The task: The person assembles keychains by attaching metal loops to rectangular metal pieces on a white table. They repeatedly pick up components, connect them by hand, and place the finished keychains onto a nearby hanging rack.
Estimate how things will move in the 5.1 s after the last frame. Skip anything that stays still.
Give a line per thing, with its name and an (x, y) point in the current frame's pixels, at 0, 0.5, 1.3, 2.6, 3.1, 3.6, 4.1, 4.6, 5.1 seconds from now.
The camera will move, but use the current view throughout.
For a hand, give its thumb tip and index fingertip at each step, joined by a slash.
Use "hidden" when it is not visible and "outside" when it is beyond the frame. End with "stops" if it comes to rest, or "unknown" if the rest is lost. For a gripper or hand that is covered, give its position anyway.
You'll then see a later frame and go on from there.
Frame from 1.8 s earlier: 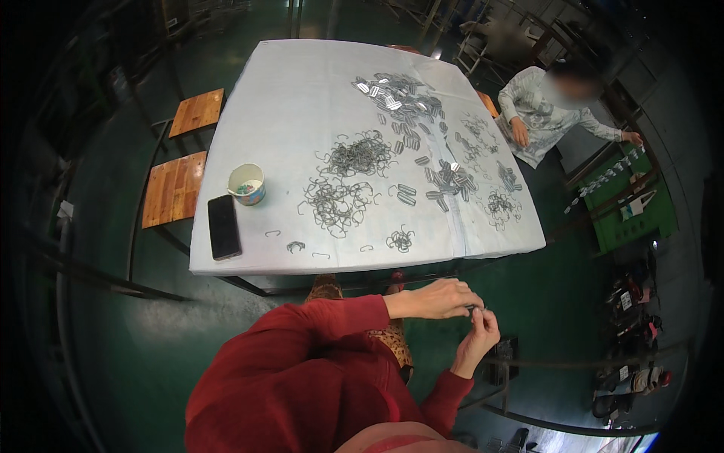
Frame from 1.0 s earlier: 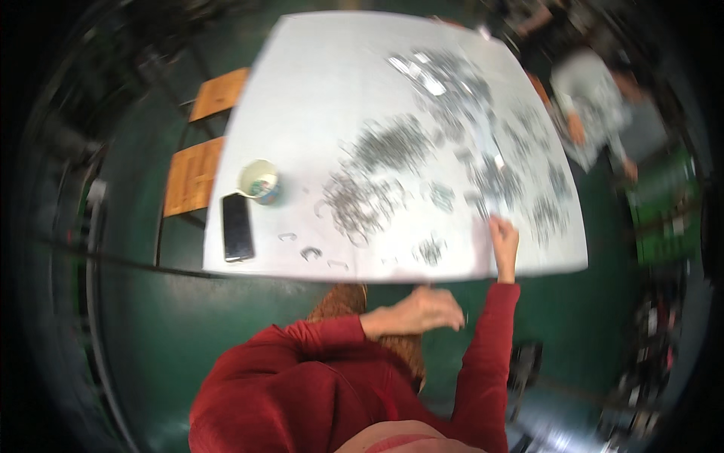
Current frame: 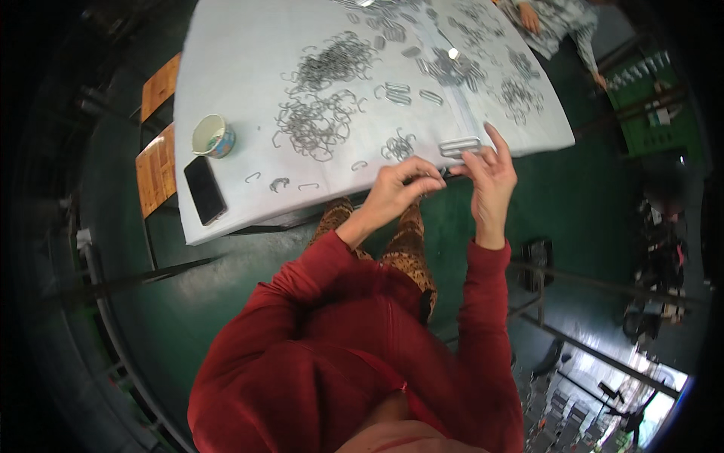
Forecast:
chain of linked metal plates and hooks: (445, 172) (437, 182) (428, 177) (419, 200) (427, 176) (422, 179) (439, 174) (422, 174) (434, 183)
slotted rectangular metal plate: (460, 147) (443, 159) (454, 165) (433, 188) hidden hidden hidden hidden hidden
slotted rectangular metal plate: (431, 97) (431, 97) (431, 97) (431, 97) (431, 97) (437, 115) (444, 159) (437, 159) (450, 171)
left hand: (434, 182)/(436, 179) (437, 188)/(436, 186) (393, 157)/(388, 132) (431, 178)/(432, 175) (423, 178)/(425, 178) (415, 184)/(417, 183) (430, 176)/(428, 172) (417, 185)/(415, 171) (304, 93)/(304, 92)
right hand: (465, 154)/(484, 126) (452, 163)/(467, 134) (464, 167)/(468, 153) (440, 190)/(448, 178) (460, 138)/(457, 132) (438, 118)/(442, 110) (448, 172)/(458, 154) (443, 169)/(451, 155) (457, 182)/(466, 166)

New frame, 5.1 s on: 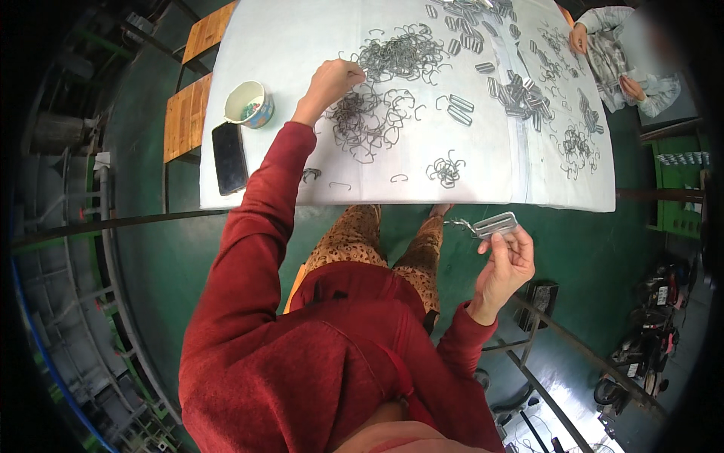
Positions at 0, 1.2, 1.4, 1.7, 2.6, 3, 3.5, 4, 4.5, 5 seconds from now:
chain of linked metal plates and hooks: (473, 228) (464, 243) (464, 236) (467, 241) (460, 243) (451, 247) (453, 234) (450, 218) (446, 224) (462, 219)
slotted rectangular metal plate: (494, 224) (495, 240) (492, 238) (494, 242) (484, 240) (466, 244) (463, 229) hidden hidden hidden
slotted rectangular metal plate: (459, 116) (459, 116) (459, 116) (459, 116) (459, 116) (459, 116) (459, 116) (461, 114) (476, 143) (485, 219)
left hand: (361, 79)/(361, 78) (349, 79)/(346, 79) (347, 92)/(347, 92) (350, 84)/(351, 80) (401, 111)/(406, 111) (461, 233)/(463, 227) (458, 224)/(460, 219) (442, 222)/(442, 219) (446, 220)/(448, 218) (456, 218)/(459, 215)
right hand: (496, 235)/(510, 222) (497, 250)/(513, 239) (495, 247)/(509, 234) (496, 250)/(509, 238) (483, 250)/(498, 236) (465, 245)/(472, 233) (457, 239)/(476, 220) (461, 123)/(475, 114) (472, 155)/(477, 139) (483, 226)/(492, 183)

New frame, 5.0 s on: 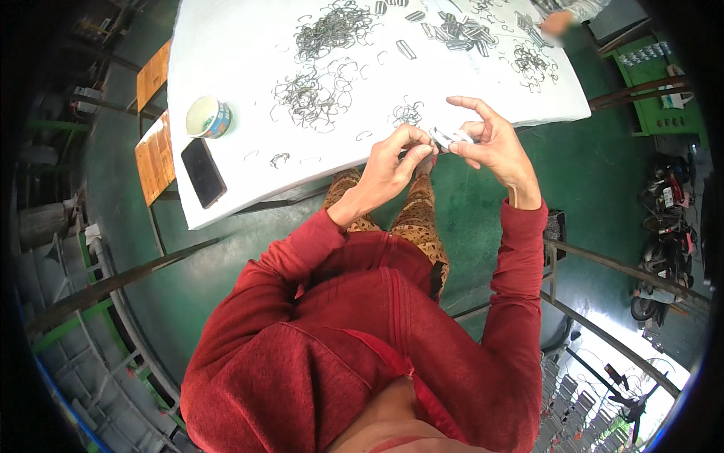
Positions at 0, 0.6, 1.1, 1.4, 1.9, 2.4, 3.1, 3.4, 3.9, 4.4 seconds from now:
chain of linked metal plates and hooks: (431, 147) (415, 150) (425, 172) (421, 181) (424, 176) (427, 178) (442, 158) (437, 153) (435, 143) (431, 147)
slotted rectangular metal plate: (451, 137) (437, 142) (441, 163) (435, 171) (436, 171) (439, 169) hidden hidden hidden hidden
slotted rectangular metal plate: hidden hidden hidden hidden hidden hidden hidden (453, 53) (451, 118) (446, 137)
left hand: (425, 149)/(427, 145) (382, 122)/(381, 104) (339, 66)/(354, 50) (354, 44)/(354, 45) (364, 51)/(366, 48) (433, 161)/(434, 156) (431, 156)/(436, 155) (428, 153)/(433, 152) (430, 144)/(432, 141) (409, 133)/(409, 115)
right hand: (453, 146)/(448, 105) (447, 144)/(454, 133) (448, 164)/(451, 152) (443, 170)/(445, 158) (447, 174)/(445, 159) (446, 169)/(449, 157) (465, 46)/(464, 47) (453, 54)/(462, 53) (455, 124)/(461, 105) (450, 147)/(456, 121)

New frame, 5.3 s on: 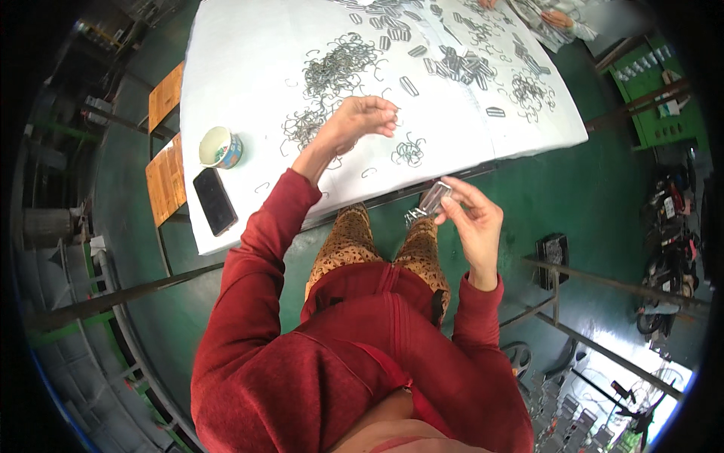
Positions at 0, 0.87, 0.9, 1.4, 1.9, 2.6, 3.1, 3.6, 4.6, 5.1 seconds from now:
chain of linked metal plates and hooks: (422, 211) (419, 225) (421, 223) (420, 205) (429, 196) (440, 180) (434, 181) (422, 168) (417, 176) (418, 186)
slotted rectangular metal plate: (434, 197) (430, 219) (431, 217) (432, 204) (438, 188) hidden hidden hidden hidden hidden
slotted rectangular metal plate: (408, 86) (408, 86) (408, 86) (408, 86) (408, 86) (408, 86) (409, 89) (446, 152) (432, 164) (430, 171)
left hand: (390, 111)/(394, 113) (390, 131)/(389, 128) (382, 121)/(382, 119) (362, 88)/(358, 87) (432, 181)/(430, 176) (431, 180)/(430, 178) (423, 186)/(423, 182) (428, 166)/(426, 164) (344, 87)/(344, 85) (379, 105)/(378, 108)
right hand: (444, 200)/(444, 180) (439, 218)/(440, 207) (440, 217)/(442, 207) (440, 206)/(440, 195) (444, 191)/(445, 177) (468, 175)/(468, 161) (407, 94)/(415, 84) (451, 159)/(446, 120) (442, 165)/(443, 154) (443, 168)/(440, 158)

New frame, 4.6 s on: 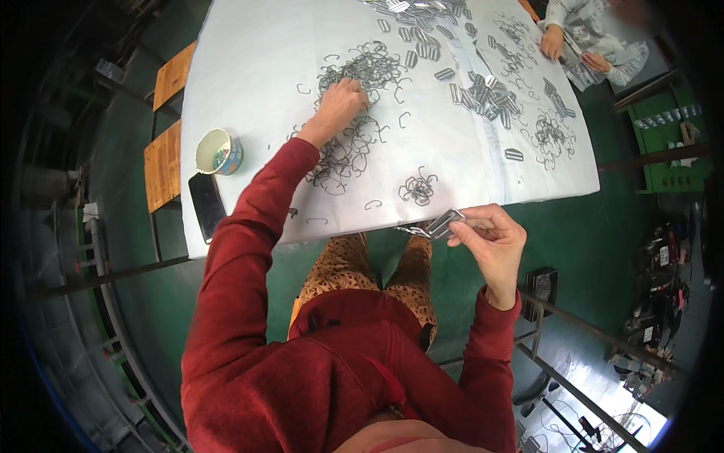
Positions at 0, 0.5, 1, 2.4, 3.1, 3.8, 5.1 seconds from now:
chain of linked metal plates and hooks: (428, 230) (426, 239) (418, 249) (420, 253) (426, 245) (441, 239) (448, 238)
slotted rectangular metal plate: (446, 223) (441, 228) (439, 242) (437, 252) (440, 240) hidden hidden
curved wire hook: hidden (404, 126) (430, 183) hidden hidden hidden hidden
left hand: (365, 103)/(365, 100) (400, 139)/(398, 139) (429, 191)/(428, 191) (362, 92)/(356, 91) (412, 157)/(413, 154) (435, 225)/(438, 225) (445, 237)/(447, 233)
right hand: (456, 223)/(459, 212) (456, 226)/(455, 214) (451, 241)/(451, 232) (449, 253)/(450, 243) (450, 242)/(450, 232) (500, 197)/(499, 181) (478, 223)/(475, 205)

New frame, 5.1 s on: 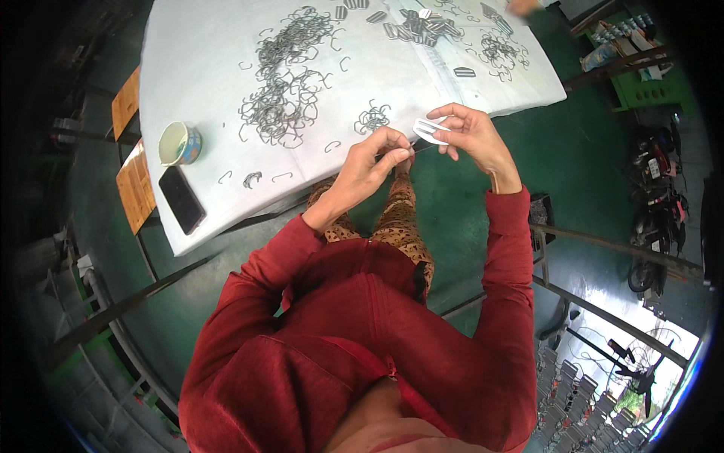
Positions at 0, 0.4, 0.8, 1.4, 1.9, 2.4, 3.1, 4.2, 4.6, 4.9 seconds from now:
chain of linked metal plates and hooks: (409, 153) (407, 152) (406, 151) (410, 156) (407, 155) (386, 161) (399, 151) (421, 166) (410, 139) (413, 134)
slotted rectangular metal plate: (431, 131) (429, 92) (422, 98) (421, 138) (422, 138) (411, 149) (408, 147) hidden hidden (420, 119)
left hand: (406, 151)/(408, 148) (401, 153)/(404, 152) (399, 155)/(402, 153) (404, 161)/(404, 159) (403, 160)/(394, 152) (270, 81)/(268, 78) (290, 57)/(290, 56) (414, 168)/(412, 164) (408, 140)/(407, 141) (422, 99)/(423, 94)
right hand: (438, 133)/(430, 118) (430, 97)/(430, 88) (428, 101)/(421, 93) (423, 145)/(427, 129) (423, 150)/(427, 133) (417, 159)/(419, 142) (415, 156)/(415, 142) (450, 54)/(446, 44) (446, 40)/(455, 36) (458, 36)/(457, 31)

